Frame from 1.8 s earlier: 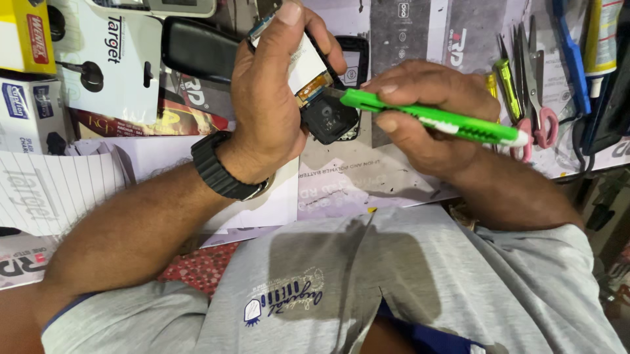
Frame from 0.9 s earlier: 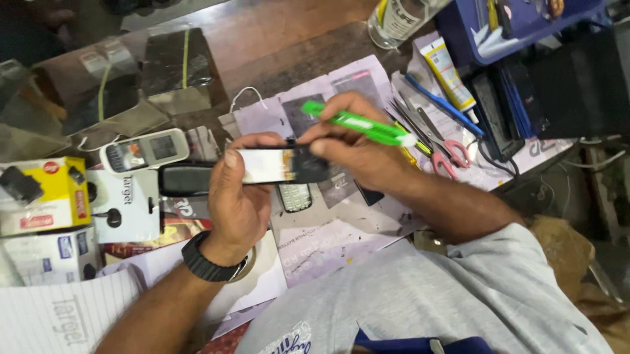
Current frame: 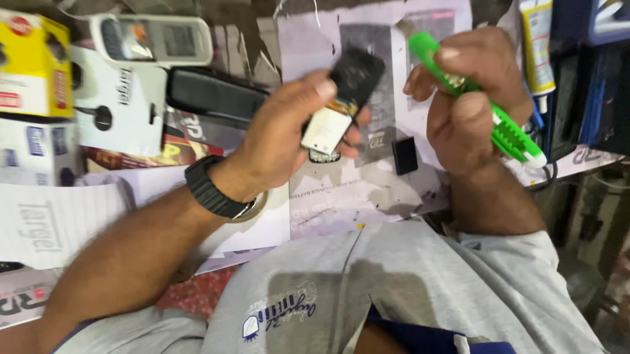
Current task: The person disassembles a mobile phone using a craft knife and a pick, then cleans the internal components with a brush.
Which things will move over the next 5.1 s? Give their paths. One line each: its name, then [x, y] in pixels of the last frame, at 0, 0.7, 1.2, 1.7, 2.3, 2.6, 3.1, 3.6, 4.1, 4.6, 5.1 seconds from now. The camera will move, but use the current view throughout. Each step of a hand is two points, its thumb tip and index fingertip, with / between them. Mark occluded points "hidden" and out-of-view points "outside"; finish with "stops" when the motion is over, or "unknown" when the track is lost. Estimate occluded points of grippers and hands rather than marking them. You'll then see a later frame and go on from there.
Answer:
opened black phone with white display back: [343, 100] [325, 91] [328, 97] [334, 104] [345, 117] [351, 121] [351, 130] [348, 124] [336, 106] [328, 78] [326, 83]
green craft knife: [477, 100] [423, 137] [418, 145] [416, 152] [479, 127] [468, 150] [439, 181] [453, 159] [449, 147] [447, 131] [428, 128]
left hand: [325, 88]/[354, 95] [307, 103]/[344, 70] [299, 104]/[350, 78] [301, 106]/[358, 91] [332, 133]/[360, 102] [344, 138]/[367, 107] [338, 145]/[376, 106] [340, 142]/[360, 107] [342, 135]/[358, 95] [315, 84]/[347, 47] [323, 106]/[346, 46]
right hand: [461, 108]/[448, 62] [376, 129]/[381, 109] [374, 133]/[377, 117] [369, 136]/[368, 123] [414, 127]/[416, 108] [401, 149]/[403, 131] [393, 178]/[395, 165] [392, 157]/[401, 135] [394, 143]/[405, 126] [383, 125]/[392, 99] [374, 115]/[397, 91]

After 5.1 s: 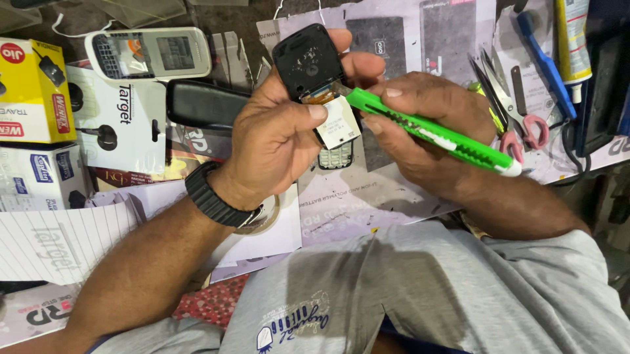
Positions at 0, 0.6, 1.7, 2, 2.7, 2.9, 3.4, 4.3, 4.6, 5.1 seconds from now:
green craft knife: [430, 132] [421, 142] [418, 130] [417, 129] [410, 130] [408, 130] [407, 130] [403, 128] stops
left hand: [317, 113]/[339, 48] [316, 112]/[344, 59] stops
right hand: [372, 119]/[394, 95] [360, 126]/[381, 108] [357, 118]/[379, 99] [359, 121]/[378, 101] [352, 122]/[368, 102] [349, 124]/[366, 103] [351, 127]/[370, 106] [346, 124]/[363, 105] stops

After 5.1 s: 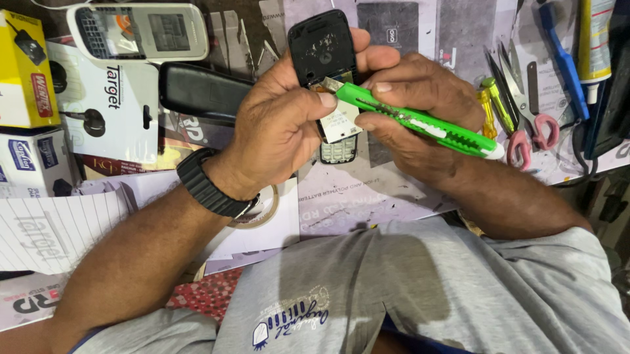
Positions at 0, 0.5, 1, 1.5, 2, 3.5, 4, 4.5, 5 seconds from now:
opened black phone with white display back: [330, 78] [330, 76] [331, 76] [330, 78] [340, 94] [343, 97] [343, 98] [352, 101] [358, 110]
green craft knife: [417, 120] [418, 113] [422, 106] [452, 110] [392, 126] [388, 116] [391, 116] [425, 106] [458, 95]
left hand: [326, 100]/[358, 43] [327, 101]/[355, 43] [329, 101]/[357, 44] [328, 111]/[353, 39] [334, 139]/[358, 64] [338, 127]/[354, 46] [336, 126]/[360, 52] [335, 124]/[369, 58] [333, 127]/[381, 75]
right hand: [357, 118]/[377, 93] [359, 122]/[379, 91] [367, 119]/[378, 82] [409, 111]/[408, 77] [343, 104]/[361, 107] [345, 102]/[359, 100] [343, 95]/[364, 101] [375, 92]/[404, 89] [398, 80]/[432, 55]

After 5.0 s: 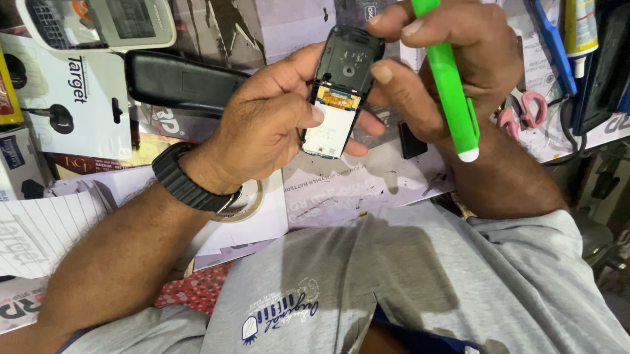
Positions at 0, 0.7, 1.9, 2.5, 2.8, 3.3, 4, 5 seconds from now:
opened black phone with white display back: [340, 93] [336, 87] [324, 84] [323, 77] [327, 81] [338, 77] [328, 63] [326, 59]
green craft knife: [446, 74] [438, 84] [373, 91] [404, 91] [409, 92] [465, 102] [460, 119] [428, 119]
left hand: [314, 114]/[364, 54] [315, 109]/[354, 38] [317, 112]/[344, 24] [321, 94]/[350, 24] [315, 100]/[348, 25] [324, 103]/[360, 22] [305, 88]/[345, 20] [308, 89]/[342, 8]
right hand: [382, 59]/[417, 30] [378, 74]/[408, 47] [332, 77]/[344, 82] [341, 89]/[374, 63] [346, 88]/[378, 59] [425, 106]/[452, 25] [397, 95]/[412, 66] [365, 110]/[367, 86]

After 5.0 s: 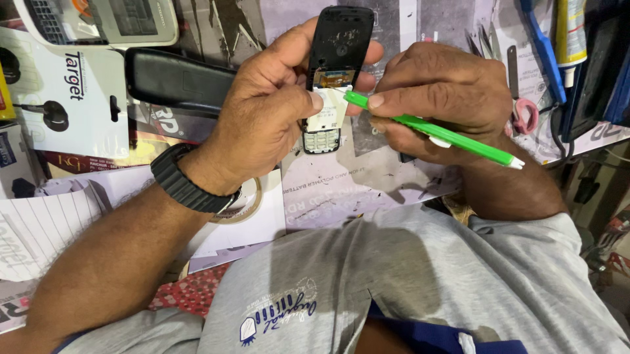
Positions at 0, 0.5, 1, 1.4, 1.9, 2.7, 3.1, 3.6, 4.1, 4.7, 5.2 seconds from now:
opened black phone with white display back: [334, 72] [331, 71] [326, 71] [322, 71] [323, 67] [367, 113] [358, 110] [335, 75] [337, 77] [332, 78] [327, 80]
green craft knife: [431, 129] [414, 139] [439, 125] [437, 125] [442, 93] [506, 76] [457, 98] [400, 122] [388, 116] [381, 116] [378, 118]
left hand: [316, 100]/[349, 24] [309, 99]/[343, 27] [312, 101]/[345, 24] [310, 109]/[340, 19] [328, 103]/[329, 15] [336, 103]/[358, 103] [353, 100]/[373, 102] [324, 70]/[345, 56] [331, 84]/[344, 65] [330, 89]/[338, 64] [325, 90]/[334, 77]
right hand: [371, 119]/[374, 98] [363, 133]/[362, 116] [376, 111]/[394, 91] [378, 114]/[392, 89] [372, 100]/[418, 55] [408, 84]/[412, 50] unknown

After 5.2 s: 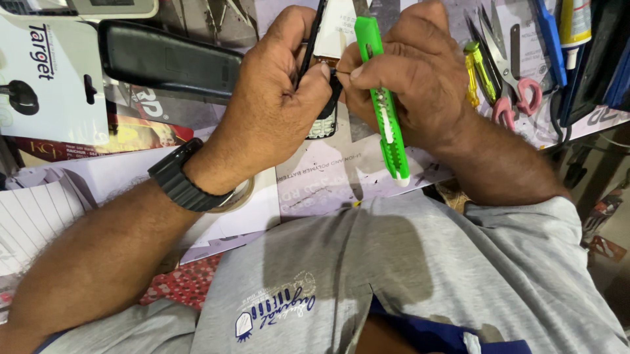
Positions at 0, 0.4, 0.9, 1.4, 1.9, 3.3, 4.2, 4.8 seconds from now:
green craft knife: [382, 98] [392, 97] [401, 93] [422, 93] [439, 55] [416, 69] [417, 67] [396, 91]
left hand: [324, 67]/[334, 52] [326, 68]/[334, 54] [329, 68]/[333, 54] [319, 63]/[336, 35] [318, 66]/[341, 18] [323, 78]/[334, 1] [323, 77]/[338, 3] [322, 80]/[326, 2]
right hand: [350, 55]/[365, 71] [344, 58]/[372, 71] [347, 69]/[385, 73] [371, 95]/[404, 71] [362, 55]/outside [343, 66]/[406, 34] [366, 47]/[403, 24] [346, 65]/[383, 70]

